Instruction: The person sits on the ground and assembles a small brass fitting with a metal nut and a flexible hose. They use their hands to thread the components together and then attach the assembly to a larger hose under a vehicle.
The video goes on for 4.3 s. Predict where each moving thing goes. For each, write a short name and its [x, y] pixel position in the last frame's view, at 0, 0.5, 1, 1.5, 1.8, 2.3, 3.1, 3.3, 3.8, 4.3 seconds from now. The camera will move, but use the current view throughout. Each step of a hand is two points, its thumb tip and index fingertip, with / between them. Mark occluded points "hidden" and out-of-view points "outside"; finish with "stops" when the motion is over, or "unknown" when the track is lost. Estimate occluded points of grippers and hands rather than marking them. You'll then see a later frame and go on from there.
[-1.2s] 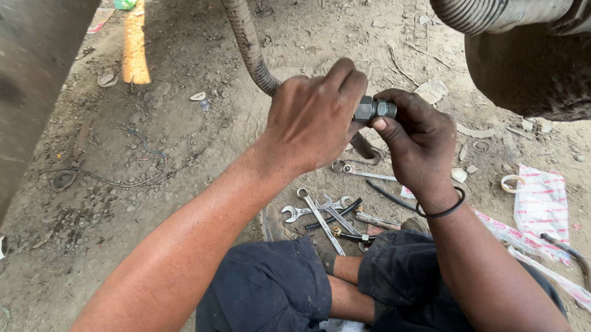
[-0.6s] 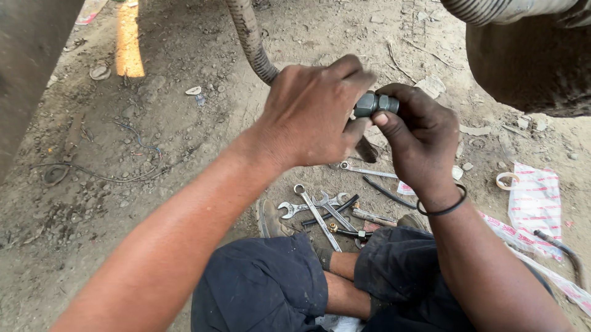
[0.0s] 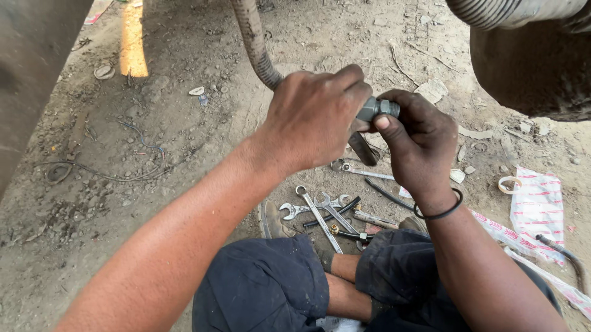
ribbed flexible hose: [268, 75] [278, 74] [275, 74] [281, 76] [280, 75] [279, 71] [269, 72] [271, 69] [277, 66] [276, 70]
threaded metal fitting with hex nut: [379, 109] [385, 111] [381, 109] [389, 112] [390, 111] [398, 99] [404, 114] [413, 107] [422, 99] [416, 103]
left hand: [358, 115]/[358, 90] [356, 109]/[362, 91] [343, 106]/[358, 90] [356, 102]/[370, 90] [357, 100]/[370, 91] [379, 94]/[384, 69] [377, 129]/[358, 85] [383, 125]/[359, 83] [376, 124]/[364, 82] [360, 128]/[359, 89]
right hand: [375, 114]/[382, 98] [378, 122]/[394, 99] [384, 113]/[382, 119] [383, 122]/[396, 108] [384, 117]/[389, 112] [367, 141]/[377, 134] [347, 219]/[348, 212] [343, 219]/[343, 218] [319, 226]/[321, 224] [315, 223]/[315, 218]

